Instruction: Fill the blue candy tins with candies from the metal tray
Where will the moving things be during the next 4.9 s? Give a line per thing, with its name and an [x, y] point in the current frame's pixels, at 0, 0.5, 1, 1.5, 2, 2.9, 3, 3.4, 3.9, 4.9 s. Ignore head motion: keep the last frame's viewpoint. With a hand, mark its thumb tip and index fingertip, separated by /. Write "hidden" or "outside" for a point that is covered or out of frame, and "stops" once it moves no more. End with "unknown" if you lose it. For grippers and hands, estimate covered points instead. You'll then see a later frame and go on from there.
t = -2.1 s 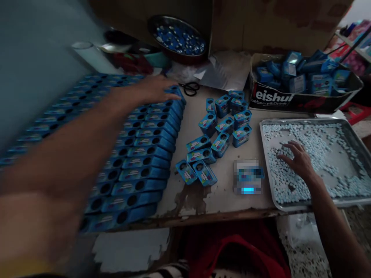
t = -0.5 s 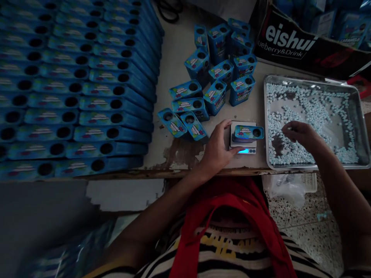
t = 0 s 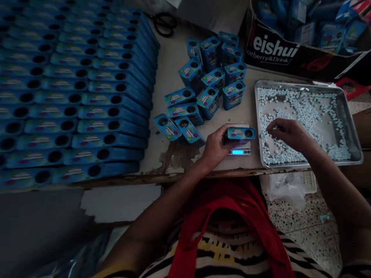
blue candy tin: [241, 134] [278, 117] [273, 125] [270, 116] [237, 133] [235, 134] [235, 134] [235, 134] [240, 134] outside
left hand: [240, 143]/[235, 128] [284, 118]/[288, 122] [276, 121]/[281, 125] [270, 116]/[271, 110] [241, 141]/[230, 126] [185, 158]/[173, 141] [192, 159]/[186, 145] [212, 154]/[209, 140] [240, 139]/[248, 128] outside
right hand: [268, 132]/[267, 132] [283, 119]/[278, 123] [278, 122]/[275, 123] [275, 124]/[275, 123] [272, 127]/[272, 125] [253, 121]/[257, 117] [250, 121]/[253, 120] [246, 122]/[249, 123] [265, 113]/[263, 105] [239, 94]/[236, 95]

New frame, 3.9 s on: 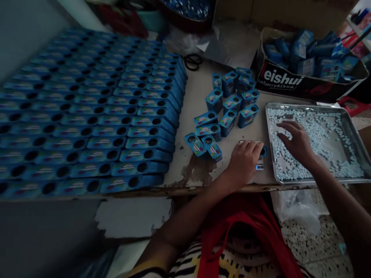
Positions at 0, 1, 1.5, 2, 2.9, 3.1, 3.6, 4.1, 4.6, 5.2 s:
blue candy tin: [255, 151] [167, 48] hidden hidden hidden hidden hidden hidden hidden hidden
blue candy tin: [249, 115] [246, 114] [257, 134] [255, 148] [255, 148] [255, 148] [278, 139] [286, 137] [284, 137] [274, 136]
left hand: [256, 155]/[263, 145] [178, 39]/[173, 51] [170, 66]/[154, 63] [230, 170]/[229, 153] [238, 159]/[243, 143] [251, 158]/[243, 135] [277, 146]/[286, 145] [288, 142]/[287, 143] [285, 141]/[286, 142] [272, 138]/[267, 130]
right hand: [277, 131]/[275, 125] [253, 115]/[250, 116] [264, 136]/[261, 137] [283, 164]/[286, 145] [287, 147]/[291, 147] [288, 147]/[292, 148] [294, 131]/[284, 137] [287, 139]/[285, 139] [286, 140]/[283, 139] [285, 142]/[283, 139]

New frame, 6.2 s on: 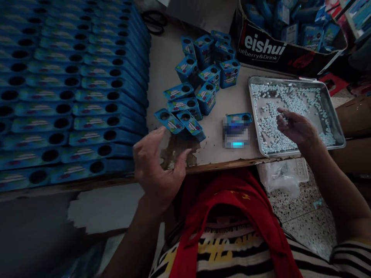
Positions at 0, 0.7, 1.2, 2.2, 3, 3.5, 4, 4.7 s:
blue candy tin: [239, 121] [239, 121] [239, 121] [239, 121] [241, 121] outside outside outside
black scissors: [153, 22] [153, 22] [153, 22] [153, 22] [153, 22] [150, 20] [148, 17] [177, 18]
left hand: [188, 152]/[162, 130] [188, 154]/[187, 141] [203, 154]/[210, 144] [211, 155]/[216, 143] [242, 128]/[241, 113] outside outside outside
right hand: [278, 112]/[280, 110] [260, 98]/[265, 109] [245, 119]/[244, 117] [254, 108]/[259, 106] [254, 106]/[255, 104] [214, 35]/[217, 48] [159, 36]/[147, 30] [174, 22]/[174, 18]

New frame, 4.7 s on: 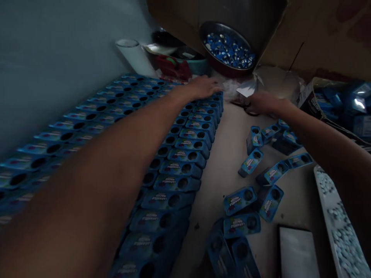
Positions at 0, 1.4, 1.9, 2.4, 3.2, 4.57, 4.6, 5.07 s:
blue candy tin: [272, 138] [272, 138] [272, 138] [272, 138] [302, 212] [313, 222] [315, 224] outside
blue candy tin: [245, 258] [245, 258] [254, 238] [273, 226] stops
blue candy tin: [220, 253] [220, 253] [235, 227] [253, 213] stops
blue candy tin: [242, 225] [242, 225] [257, 214] [273, 202] stops
blue candy tin: [240, 200] [240, 200] [242, 192] [244, 185] stops
right hand: [248, 111]/[247, 107] outside [338, 237]/[339, 206] [370, 234]/[366, 235] outside/[350, 247] outside outside [311, 234]/[292, 221]

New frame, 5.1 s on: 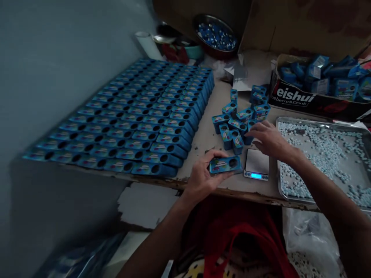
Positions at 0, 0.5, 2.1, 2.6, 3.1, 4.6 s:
blue candy tin: [225, 165] [184, 64] [225, 85] stops
blue candy tin: [237, 141] [246, 146] [257, 159] [257, 159] [257, 158] [261, 160]
left hand: [233, 171]/[227, 159] [189, 71]/[174, 48] [217, 104]/[217, 103] [225, 174]/[228, 161] [261, 169]/[252, 153] [268, 168]/[259, 153]
right hand: [256, 139]/[247, 136] [247, 149]/[256, 149] [287, 161]/[287, 155] [284, 172]/[284, 172] [296, 162]/[298, 162] [267, 154]/[268, 159]

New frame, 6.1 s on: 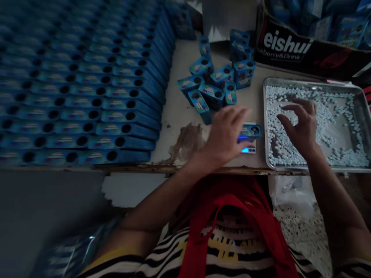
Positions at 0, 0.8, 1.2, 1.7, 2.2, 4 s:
blue candy tin: [249, 131] [185, 26] [188, 29] [189, 31] stops
blue candy tin: [205, 47] [205, 47] [205, 47] outside [251, 136] hidden
left hand: [252, 143]/[254, 121] [185, 31]/[187, 19] [199, 33]/[193, 21] [221, 26]/outside [243, 144]/[257, 129] unknown
right hand: [280, 117]/[282, 110] [273, 119]/[275, 107] [272, 118]/[273, 110] [278, 117]/[280, 108] [269, 131]/[276, 112] [295, 157]/[301, 143]

